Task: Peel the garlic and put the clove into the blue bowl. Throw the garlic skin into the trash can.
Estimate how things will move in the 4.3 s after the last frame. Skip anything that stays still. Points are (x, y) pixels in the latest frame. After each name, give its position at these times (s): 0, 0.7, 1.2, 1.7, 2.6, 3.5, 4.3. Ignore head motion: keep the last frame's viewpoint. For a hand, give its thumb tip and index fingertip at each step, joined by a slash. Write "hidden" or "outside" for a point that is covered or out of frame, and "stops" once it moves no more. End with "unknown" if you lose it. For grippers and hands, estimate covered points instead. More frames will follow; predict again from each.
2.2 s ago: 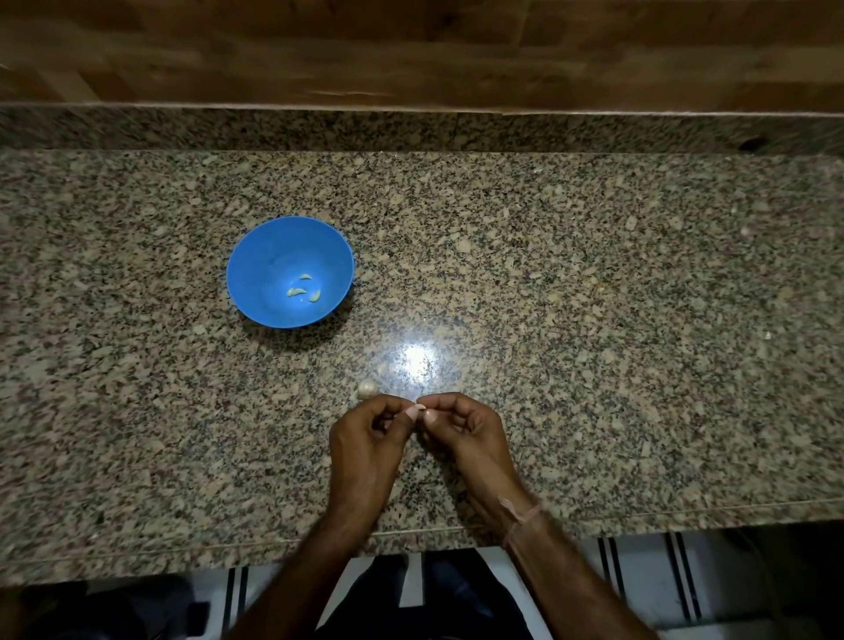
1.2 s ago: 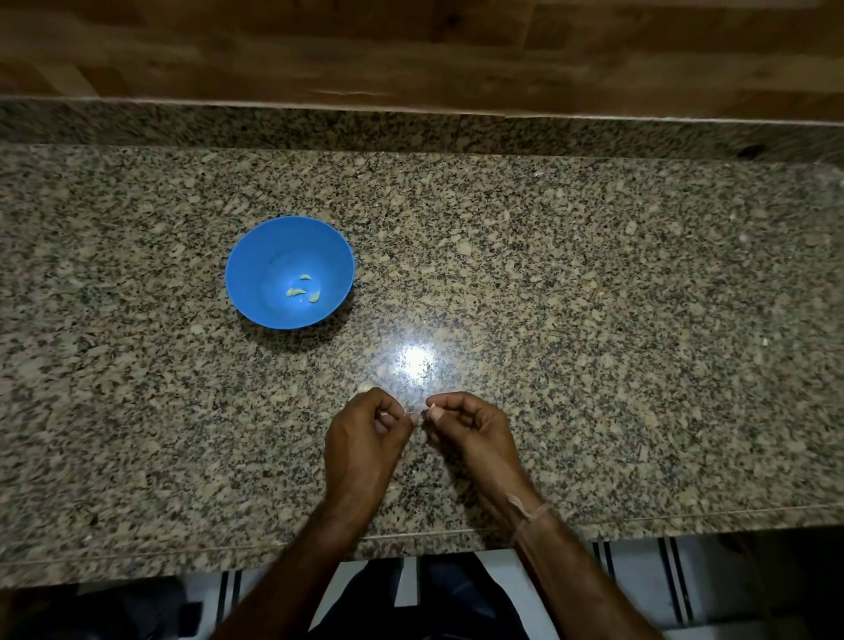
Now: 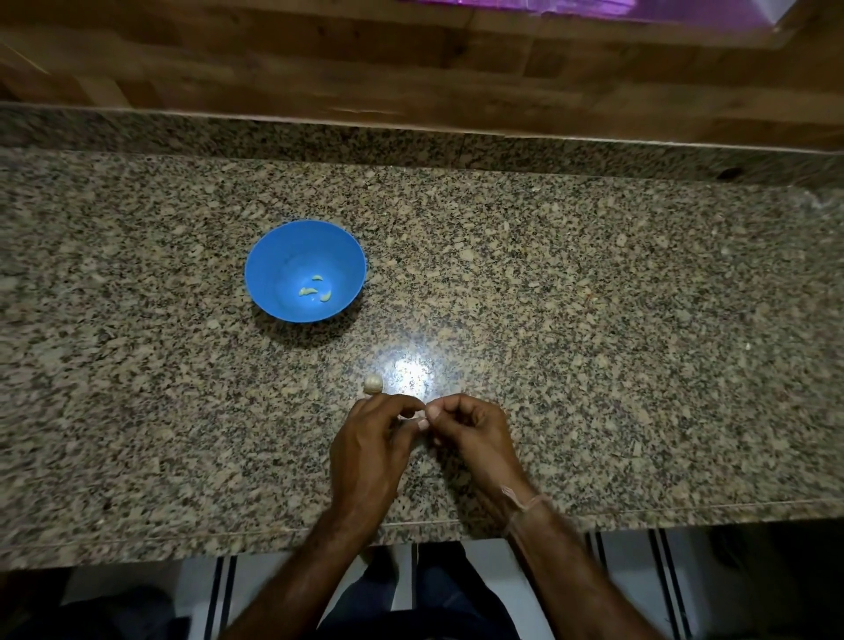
garlic clove: (414, 417) hidden hidden (357, 441) hidden hidden hidden
garlic skin pieces: (427, 412) hidden hidden (406, 446) (399, 447) (235, 569) outside
left hand: (420, 413)/(423, 412) (399, 453)/(394, 434) (442, 429)/(447, 436) (393, 450)/(408, 453) (397, 447)/(399, 458) (234, 573)/(230, 585) outside
right hand: (427, 409)/(423, 414) (464, 455)/(457, 427) (492, 430)/(484, 400) (445, 419)/(424, 402) (417, 419)/(407, 417) (258, 554)/(260, 576) outside

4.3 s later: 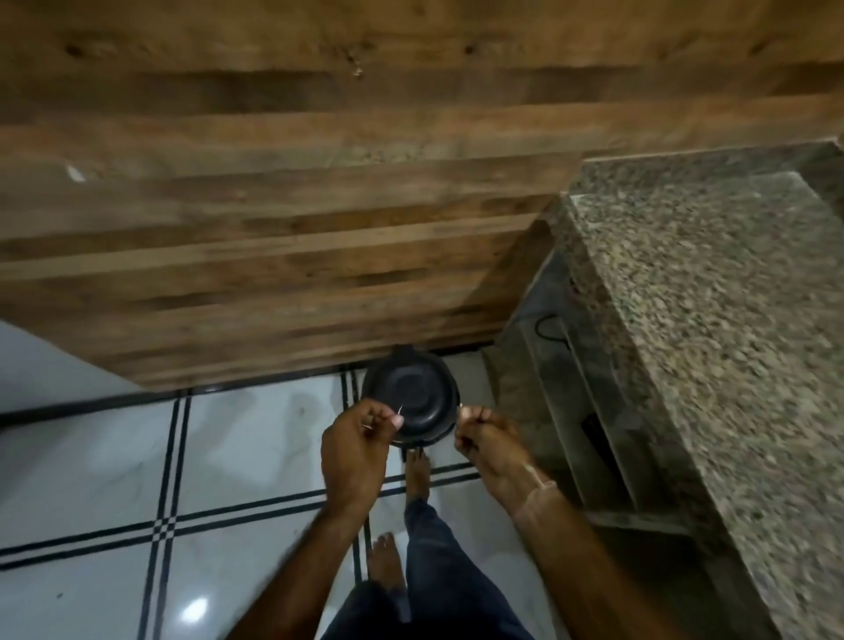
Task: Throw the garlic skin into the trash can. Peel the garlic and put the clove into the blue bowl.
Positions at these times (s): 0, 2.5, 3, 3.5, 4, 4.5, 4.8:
left hand: (400, 418)/(397, 421) (445, 382)/(439, 367) (717, 567)/(719, 535) outside outside outside outside

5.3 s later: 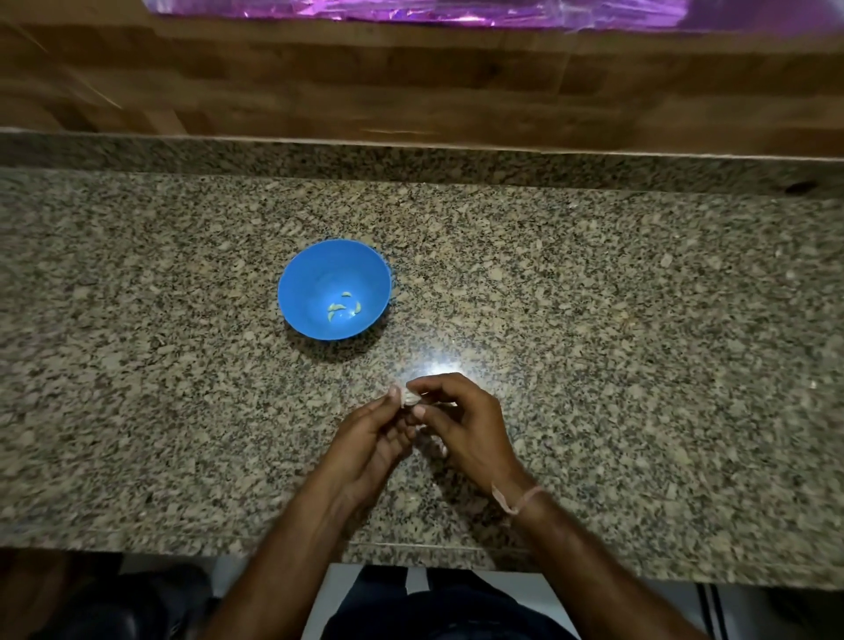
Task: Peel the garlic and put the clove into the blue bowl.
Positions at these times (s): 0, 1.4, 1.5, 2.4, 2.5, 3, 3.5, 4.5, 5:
garlic bulb: (407, 397) (432, 397) (431, 397) (409, 408) (391, 405) stops
garlic clove: hidden hidden hidden (447, 407) (440, 419) (429, 437) (427, 437) (414, 436) (421, 443)
left hand: (400, 389)/(419, 394) (430, 394)/(439, 386) (430, 395)/(434, 386) (424, 407)/(410, 410) (409, 405)/(397, 403) (414, 443)/(389, 423) (416, 446)/(391, 420) (407, 429)/(406, 443) (411, 437)/(410, 461)
right hand: (420, 408)/(415, 385) (447, 404)/(442, 387) (444, 406)/(442, 387) (450, 408)/(446, 406) (443, 419)/(440, 418) (433, 433)/(431, 438) (434, 438)/(429, 441) (420, 432)/(420, 453) (428, 435)/(431, 460)

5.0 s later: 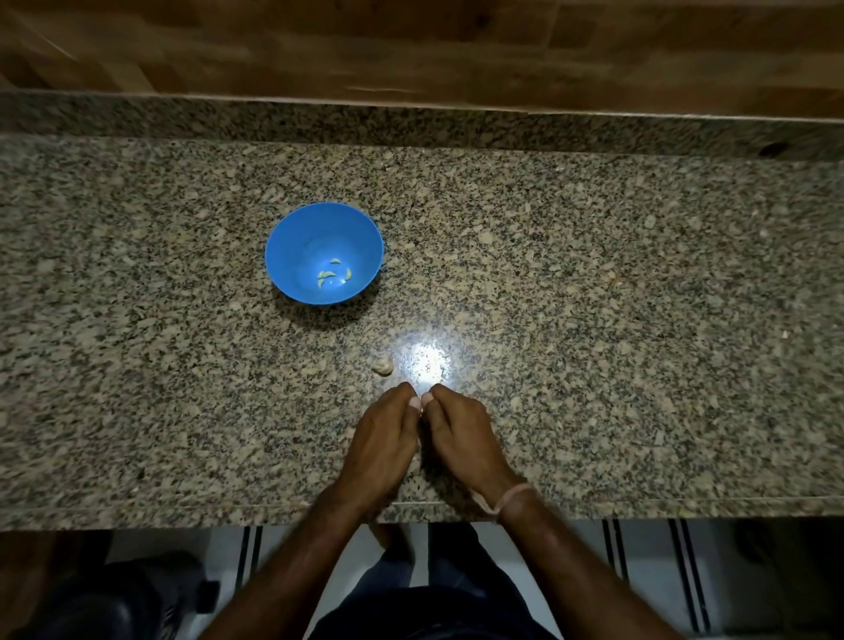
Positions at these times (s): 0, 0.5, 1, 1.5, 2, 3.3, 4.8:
garlic clove: (421, 402) (417, 400) (412, 393) (408, 393) (409, 388) (408, 389) (415, 391)
left hand: (410, 397)/(411, 420) (410, 394)/(412, 417) (397, 390)/(400, 414) (397, 384)/(405, 401) (402, 376)/(405, 406) (401, 387)/(405, 391) (408, 389)/(414, 396)
right hand: (427, 394)/(432, 418) (427, 390)/(432, 409) (421, 386)/(425, 408) (418, 389)/(420, 416) (418, 382)/(413, 401) (418, 393)/(413, 394) (418, 393)/(415, 389)

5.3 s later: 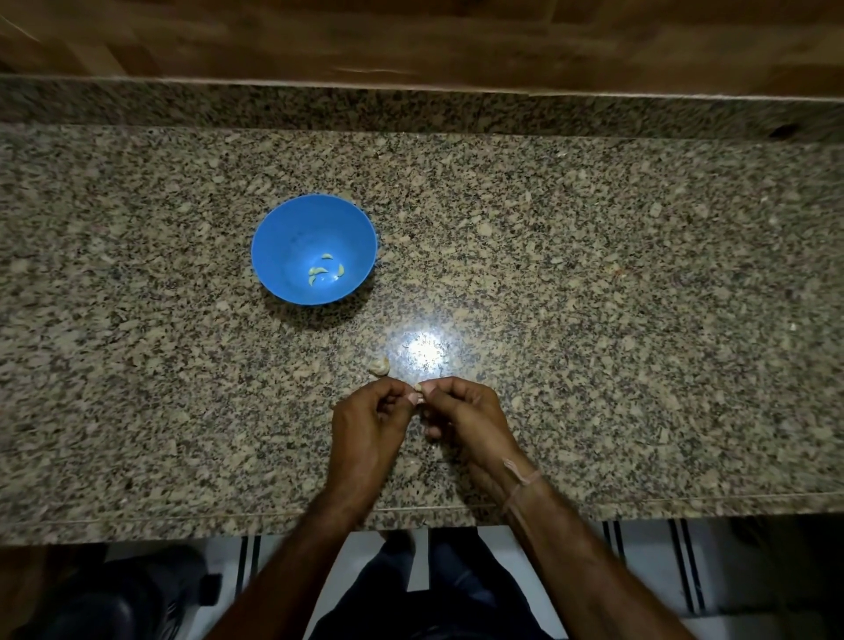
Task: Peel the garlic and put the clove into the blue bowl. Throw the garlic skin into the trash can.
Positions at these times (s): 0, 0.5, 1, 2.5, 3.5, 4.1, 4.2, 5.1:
garlic clove: (418, 396) (405, 382) (410, 396) hidden (335, 403) (335, 403) hidden hidden
garlic skin pieces: hidden (437, 381) (422, 389) hidden (389, 430) (315, 479) (259, 512) outside
left hand: (411, 392)/(416, 394) (403, 383)/(409, 389) (411, 398)/(411, 392) (413, 388)/(414, 391) (382, 428)/(384, 437) (301, 486)/(300, 495) (244, 524)/(241, 532) outside
right hand: (423, 389)/(417, 397) (439, 374)/(437, 399) (418, 383)/(415, 409) (462, 405)/(452, 377) (415, 406)/(406, 410) (327, 471)/(332, 485) (276, 506)/(276, 519) outside

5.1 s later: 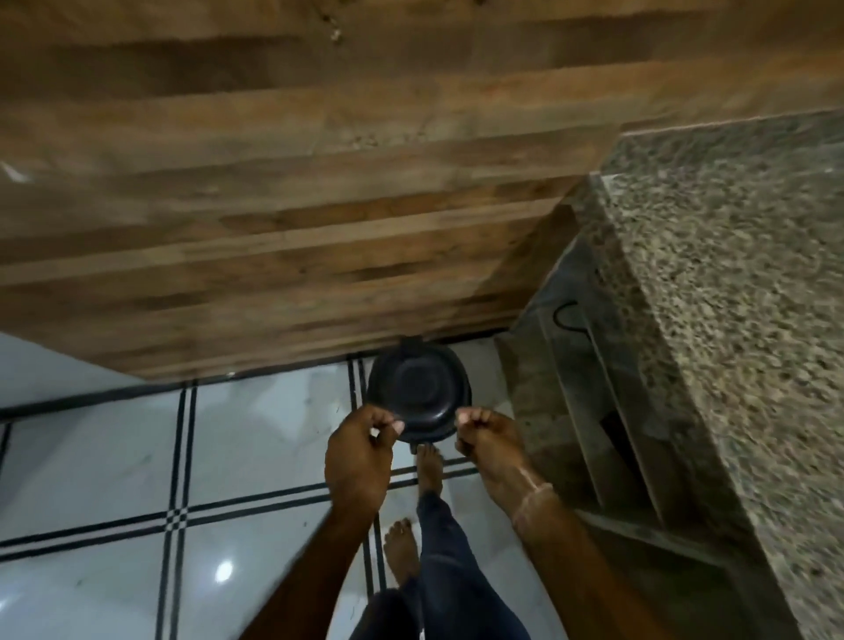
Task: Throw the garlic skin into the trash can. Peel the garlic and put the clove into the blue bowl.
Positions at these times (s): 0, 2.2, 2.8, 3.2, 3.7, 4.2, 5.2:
left hand: (399, 422)/(399, 425) (485, 416)/(477, 396) outside outside outside outside outside
right hand: (454, 424)/(454, 423) (510, 416)/(498, 406) outside outside outside outside outside

